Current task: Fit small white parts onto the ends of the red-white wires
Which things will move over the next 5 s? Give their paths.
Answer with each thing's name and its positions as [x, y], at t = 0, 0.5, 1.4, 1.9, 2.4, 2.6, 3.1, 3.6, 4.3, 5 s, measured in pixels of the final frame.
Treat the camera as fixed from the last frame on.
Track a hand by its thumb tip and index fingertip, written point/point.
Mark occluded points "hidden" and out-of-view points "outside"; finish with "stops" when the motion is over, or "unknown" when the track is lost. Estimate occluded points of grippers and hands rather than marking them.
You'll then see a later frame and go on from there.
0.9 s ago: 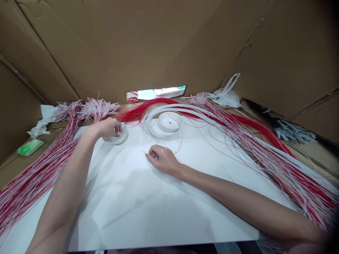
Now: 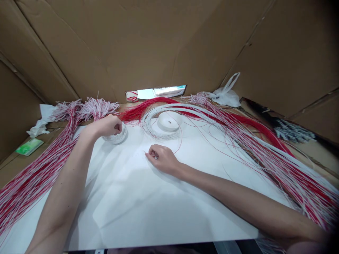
left hand: [115, 131]/[119, 134] [129, 147]/[132, 150] [115, 138]/[118, 137] [114, 135]/[117, 137] [129, 140]/[132, 144] [132, 148]/[135, 151] [127, 134]/[130, 135] [114, 138]/[117, 138] [127, 138]/[129, 142] [125, 133]/[129, 135]

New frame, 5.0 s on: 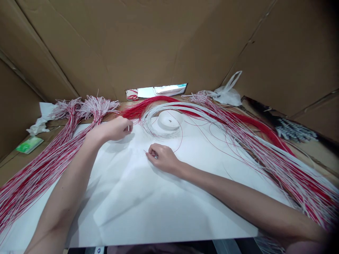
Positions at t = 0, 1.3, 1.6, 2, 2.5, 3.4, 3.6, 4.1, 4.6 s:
left hand: [126, 132]/[129, 134] [118, 132]/[119, 133] [128, 141]/[132, 143] [130, 150]/[134, 151] [116, 134]/[119, 133] [114, 133]/[117, 136] [113, 131]/[116, 135] [131, 140]/[132, 144] [133, 145]/[135, 150]

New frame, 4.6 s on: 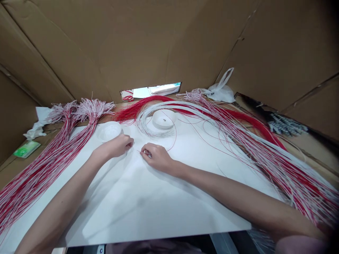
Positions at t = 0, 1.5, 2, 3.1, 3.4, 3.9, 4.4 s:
left hand: [128, 146]/[130, 150] [138, 159]/[141, 160] [138, 160]/[141, 161] [140, 161]/[143, 159] [140, 160]/[144, 161] [144, 162]/[145, 162] [137, 157]/[141, 158]

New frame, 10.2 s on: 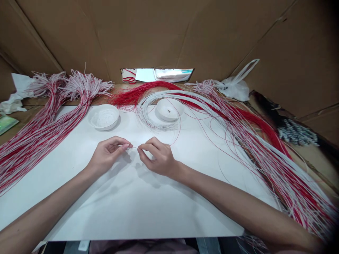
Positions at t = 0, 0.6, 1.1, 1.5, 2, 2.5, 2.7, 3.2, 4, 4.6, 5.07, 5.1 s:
small white plastic part: hidden hidden hidden hidden hidden hidden hidden hidden [109, 151] [131, 151] stops
left hand: [130, 145]/[130, 145] [132, 148]/[132, 148] [131, 149]/[132, 148] [134, 148]/[131, 145] [133, 149]/[132, 146] [127, 145]/[124, 141] [117, 142]/[118, 137] [94, 138]/[98, 136] [109, 151]/[107, 153] [132, 154]/[128, 149] stops

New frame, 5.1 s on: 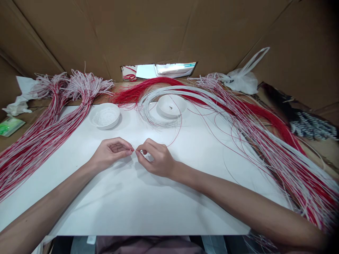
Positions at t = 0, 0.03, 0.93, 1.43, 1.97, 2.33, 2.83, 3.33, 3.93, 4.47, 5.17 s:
left hand: [133, 153]/[130, 149] [133, 153]/[130, 149] [133, 153]/[131, 150] [132, 154]/[130, 150] [132, 154]/[131, 153] [130, 153]/[131, 153] [130, 153]/[131, 153] [131, 154]/[129, 152] [133, 154]/[131, 153] [134, 155]/[131, 153] [131, 150]/[133, 139]

